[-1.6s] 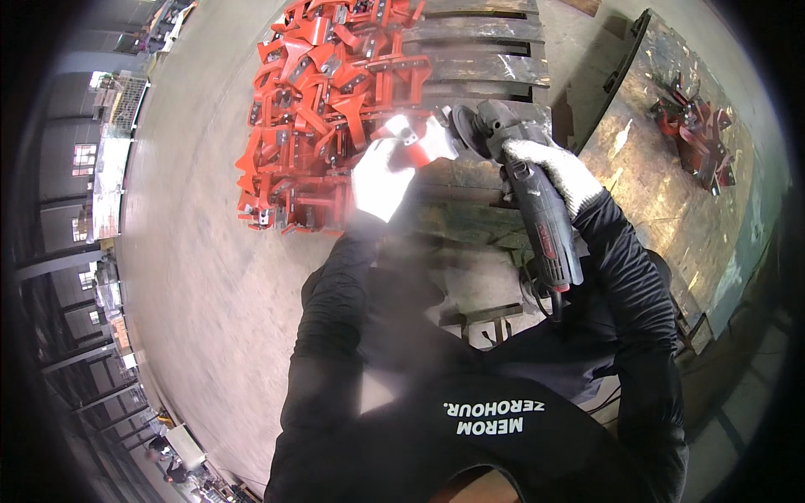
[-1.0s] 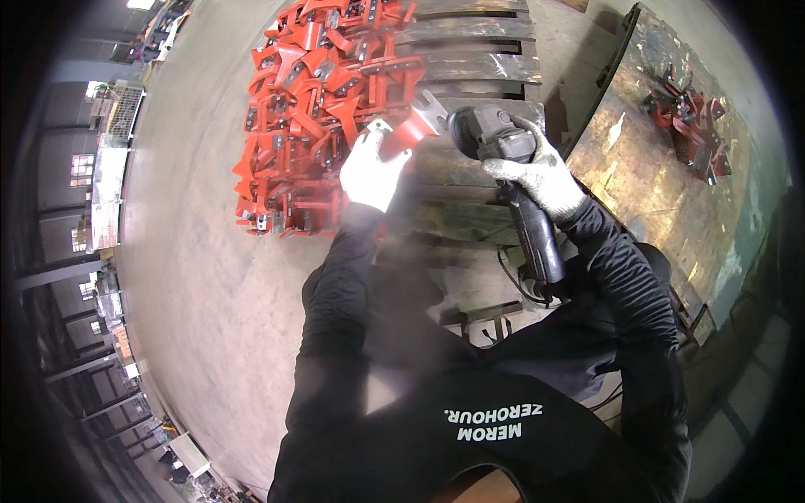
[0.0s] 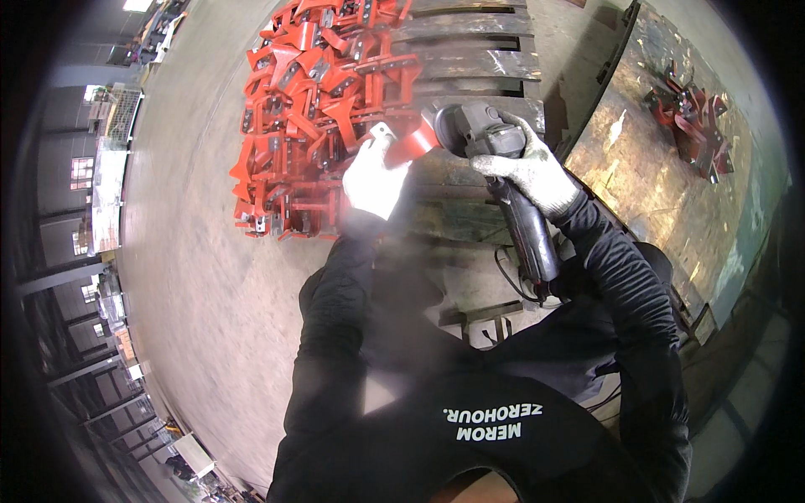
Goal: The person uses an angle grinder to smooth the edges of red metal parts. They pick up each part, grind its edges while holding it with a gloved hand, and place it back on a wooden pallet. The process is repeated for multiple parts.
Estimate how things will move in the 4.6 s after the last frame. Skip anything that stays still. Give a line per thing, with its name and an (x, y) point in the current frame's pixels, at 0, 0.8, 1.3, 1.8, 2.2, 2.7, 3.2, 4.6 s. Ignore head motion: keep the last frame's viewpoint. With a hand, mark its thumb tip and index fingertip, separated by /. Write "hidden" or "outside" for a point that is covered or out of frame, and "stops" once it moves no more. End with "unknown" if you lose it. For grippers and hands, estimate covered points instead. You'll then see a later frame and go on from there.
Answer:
black angle grinder: (511, 186) (517, 191) (509, 189) (519, 191) (524, 200) (520, 179) (519, 173) (479, 139)
red metal bracket: (410, 142) (414, 143) (412, 147) (407, 141) (395, 130) (422, 160) (435, 161) (457, 169)
left hand: (407, 161)/(386, 135) (411, 165)/(390, 138) (411, 161)/(397, 141) (402, 161)/(385, 139) (394, 150)/(371, 131) (415, 166)/(409, 144) (432, 185)/(430, 156) (424, 165)/(449, 156)
right hand: (481, 168)/(497, 122) (485, 174)/(499, 122) (478, 172)/(492, 122) (493, 154)/(493, 135) (500, 173)/(498, 150) (493, 142)/(512, 106) (491, 142)/(514, 103) (483, 171)/(477, 115)

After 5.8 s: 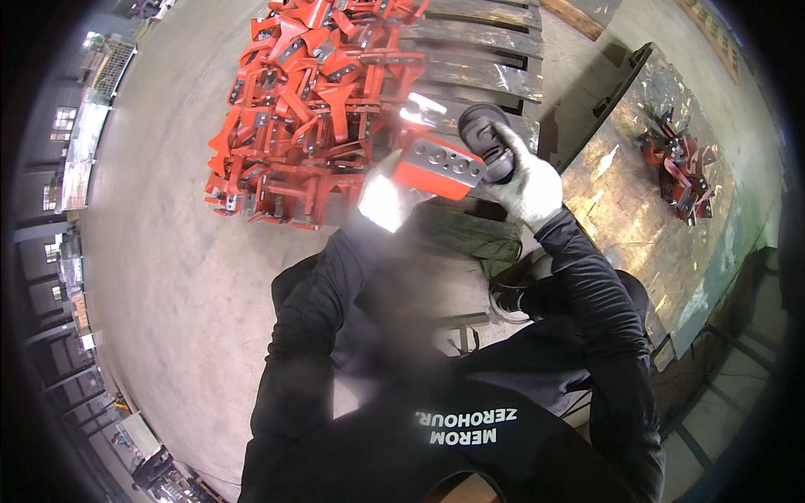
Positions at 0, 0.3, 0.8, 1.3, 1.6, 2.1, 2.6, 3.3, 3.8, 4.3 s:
black angle grinder: (496, 161) (516, 168) (483, 185) (497, 198) (500, 202) (500, 196) (477, 170) (475, 172) (482, 179) (498, 183)
red metal bracket: (430, 157) (390, 143) (388, 148) (396, 146) (400, 149) (406, 136) (408, 150) (406, 150) (403, 146) (391, 140)
left hand: (396, 152)/(421, 144) (373, 140)/(375, 134) (381, 140)/(383, 137) (375, 136)/(382, 133) (368, 139)/(387, 135) (379, 135)/(395, 131) (398, 143)/(416, 147) (391, 141)/(416, 145) (388, 145)/(405, 142) (368, 139)/(385, 136)
right hand: (494, 171)/(498, 125) (492, 178)/(521, 122) (463, 213)/(481, 136) (478, 186)/(493, 130) (480, 188)/(490, 140) (476, 178)/(502, 129) (448, 181)/(476, 115) (446, 186)/(473, 121) (459, 199)/(480, 132) (472, 194)/(494, 135)

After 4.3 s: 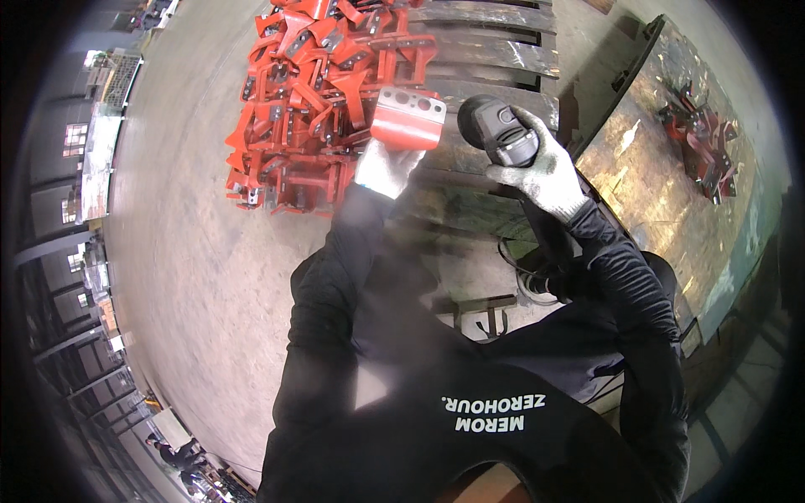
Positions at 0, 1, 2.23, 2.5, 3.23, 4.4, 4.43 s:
black angle grinder: (518, 161) (495, 159) (527, 155) (545, 155) (503, 153) (502, 189) (502, 190)
red metal bracket: (406, 123) (421, 132) (413, 131) (432, 132) (451, 143) (467, 136) (467, 137)
left hand: (383, 123)/(400, 120) (402, 130)/(419, 127) (387, 121)/(408, 120) (423, 134)/(427, 128) (444, 159)/(428, 130) (450, 144)/(451, 133) (451, 144)/(451, 133)
right hand: (492, 173)/(511, 112) (472, 186)/(491, 111) (503, 171)/(523, 106) (521, 152)/(550, 107) (479, 146)/(492, 115) (487, 200)/(508, 164) (487, 199)/(507, 164)

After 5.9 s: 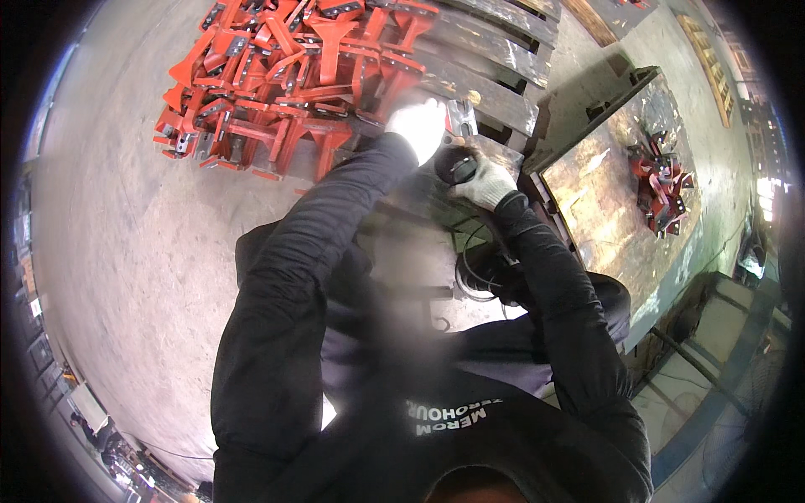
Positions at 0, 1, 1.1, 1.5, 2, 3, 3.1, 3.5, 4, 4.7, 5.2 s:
black angle grinder: (463, 174) (471, 158) (474, 151) (468, 145) (476, 142) (679, 206) (690, 218) (681, 257) (629, 201) (605, 172) (616, 184)
red metal bracket: (450, 118) (450, 119) (450, 119) (450, 120) (450, 119) (450, 133) (495, 142) (676, 187) hidden hidden hidden
red metal bracket: (327, 143) (327, 143) (327, 143) (327, 143) (327, 143) (327, 143) (327, 143) (327, 143) (327, 143) (341, 146) (422, 171)
left hand: (435, 121)/(433, 113) (431, 124)/(434, 111) (432, 124)/(434, 111) (433, 126)/(434, 112) (433, 124)/(435, 113) (463, 126)/(453, 100) (523, 125)/(515, 102) (665, 178)/(660, 146) (367, 162)/(330, 147) (324, 161)/(290, 157) (466, 152)/(430, 113)
right hand: (451, 188)/(467, 147) (462, 162)/(473, 122) (463, 154)/(478, 118) (454, 144)/(474, 108) (461, 154)/(479, 115) (705, 205)/(701, 185) (713, 222)/(709, 199) (721, 273)/(722, 249) (683, 176)/(670, 162) (647, 132)/(637, 119) (662, 152)/(649, 138)

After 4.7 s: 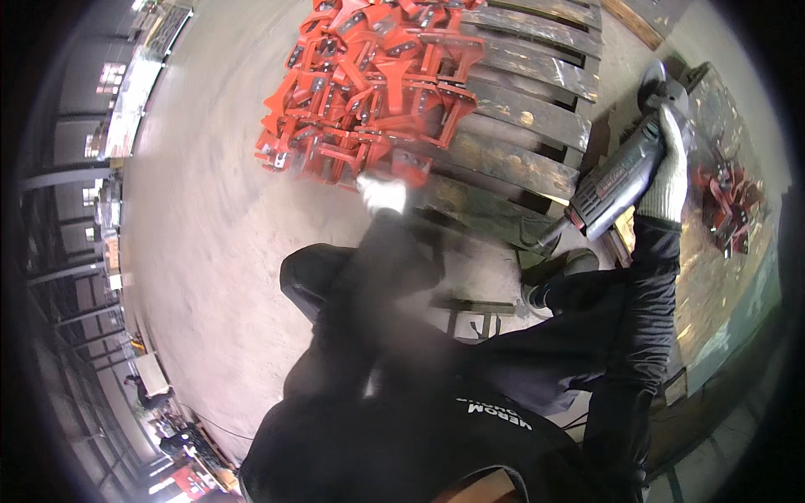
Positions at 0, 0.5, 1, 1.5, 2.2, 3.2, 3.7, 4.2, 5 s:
black angle grinder: (626, 166) (636, 176) (626, 175) (594, 169) (606, 172) (603, 177) (569, 200) (565, 200) (555, 196)
red metal bracket: (402, 170) (472, 189) (489, 167) (489, 153) (490, 183) (491, 171) (469, 134) (467, 124) (467, 116)
left hand: (390, 183)/(362, 179) (513, 169)/(479, 135) (488, 181)/(475, 166) (470, 166)/(466, 150) (474, 148)/(488, 132) (481, 186)/(472, 170) (459, 152)/(451, 121) (454, 143)/(449, 117) (462, 135)/(447, 105)
right hand: (658, 112)/(650, 103) (674, 128)/(666, 119) (647, 124)/(659, 116) (603, 125)/(622, 115) (618, 123)/(627, 108) (614, 126)/(635, 118) (562, 152)/(575, 131) (562, 148)/(550, 148) (531, 168)/(559, 126)

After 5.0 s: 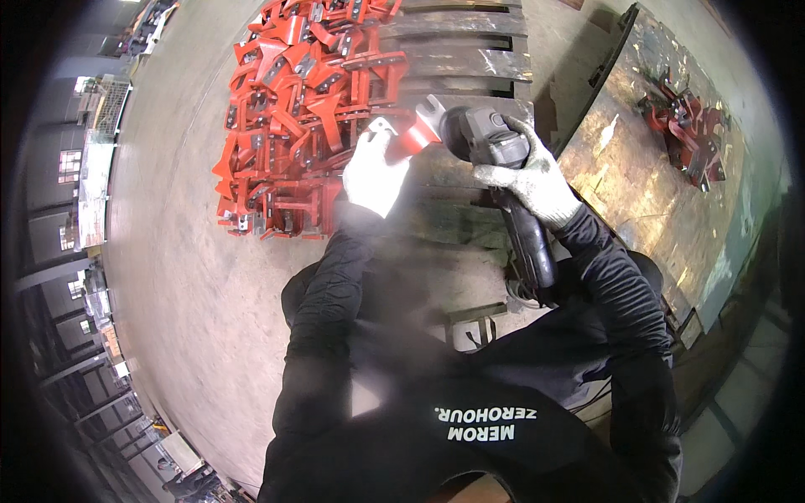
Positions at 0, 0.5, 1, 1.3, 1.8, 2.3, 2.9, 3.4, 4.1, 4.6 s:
black angle grinder: (513, 195) (515, 200) (507, 197) (505, 196) (513, 198) (520, 201) (509, 179) (515, 180) (474, 134) (479, 135)
red metal bracket: (410, 136) (403, 136) (410, 142) (412, 144) (408, 141) (378, 126) (431, 165) (423, 154) (460, 170) (444, 159)
left hand: (410, 155)/(388, 129) (404, 154)/(383, 130) (407, 163)/(389, 139) (406, 165)/(394, 137) (396, 164)/(386, 139) (375, 141)/(356, 127) (419, 170)/(423, 157) (392, 156)/(412, 147) (429, 159)/(454, 154) (411, 156)/(434, 144)
right hand: (481, 175)/(503, 122) (479, 179)/(501, 128) (478, 175)/(498, 125) (478, 174)/(496, 124) (485, 170)/(496, 131) (497, 158)/(498, 142) (479, 149)/(506, 103) (486, 154)/(513, 111) (477, 173)/(482, 113) (481, 171)/(484, 112)

